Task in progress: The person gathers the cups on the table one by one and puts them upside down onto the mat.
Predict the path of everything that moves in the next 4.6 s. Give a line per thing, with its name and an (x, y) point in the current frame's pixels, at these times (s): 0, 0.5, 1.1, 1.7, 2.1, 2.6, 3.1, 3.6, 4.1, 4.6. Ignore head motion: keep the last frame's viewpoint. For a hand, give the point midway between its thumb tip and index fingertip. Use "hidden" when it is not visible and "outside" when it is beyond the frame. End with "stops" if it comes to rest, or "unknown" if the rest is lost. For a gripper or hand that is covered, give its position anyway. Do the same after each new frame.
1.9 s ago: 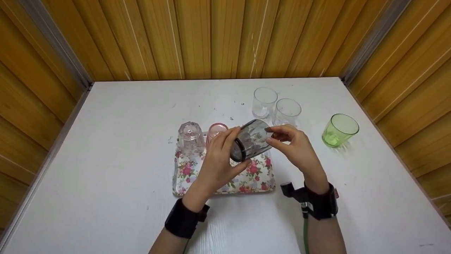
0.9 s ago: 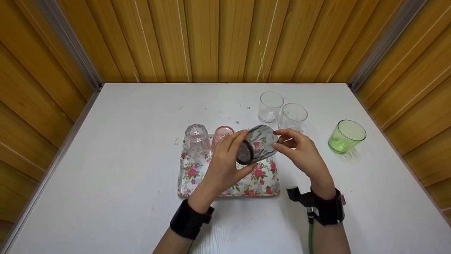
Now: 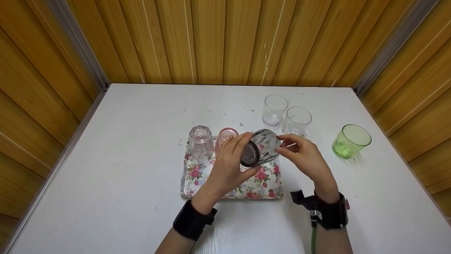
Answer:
right hand: (280, 146) (280, 146) (279, 148) (278, 149) (277, 150) (277, 151) (276, 152) stops

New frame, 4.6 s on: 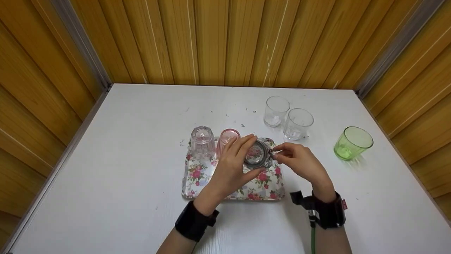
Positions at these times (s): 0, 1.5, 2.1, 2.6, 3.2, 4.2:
smoky gray glass cup: (256, 154) (256, 156) (255, 156) (257, 157) (259, 153) (261, 146)
left hand: (264, 156) (265, 157) (265, 157) (267, 160) (268, 155) (271, 144)
right hand: (277, 156) (274, 160) (295, 146) (325, 141) (342, 143) (347, 145)

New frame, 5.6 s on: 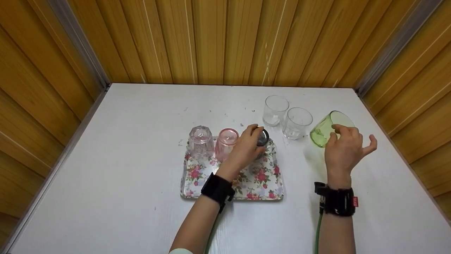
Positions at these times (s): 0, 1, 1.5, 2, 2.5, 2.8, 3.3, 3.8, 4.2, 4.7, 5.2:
green glass cup: (330, 130) (319, 127) (304, 128) (289, 130) (279, 132) (273, 133) (266, 135) (262, 132) (260, 132) stops
left hand: (268, 140) (269, 139) (278, 140) (281, 140) (276, 139) (271, 140) (264, 143) (259, 139) stops
right hand: (340, 132) (327, 129) (314, 131) (301, 134) (290, 137) (286, 138) (281, 139) stops

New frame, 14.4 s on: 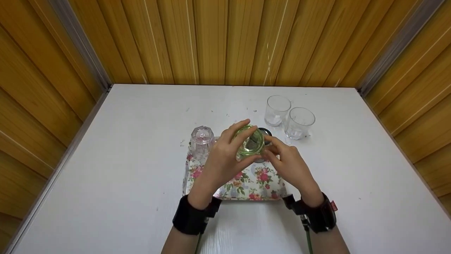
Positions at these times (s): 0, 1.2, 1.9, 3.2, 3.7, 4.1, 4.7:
green glass cup: (249, 141) (250, 144) (249, 146) (243, 152) (237, 155) (231, 159) (224, 167)
left hand: (262, 145) (264, 147) (265, 149) (257, 151) (251, 153) (247, 156) (241, 160)
right hand: (266, 146) (261, 153) (259, 159) (284, 139) (288, 138) (290, 138) (291, 137)

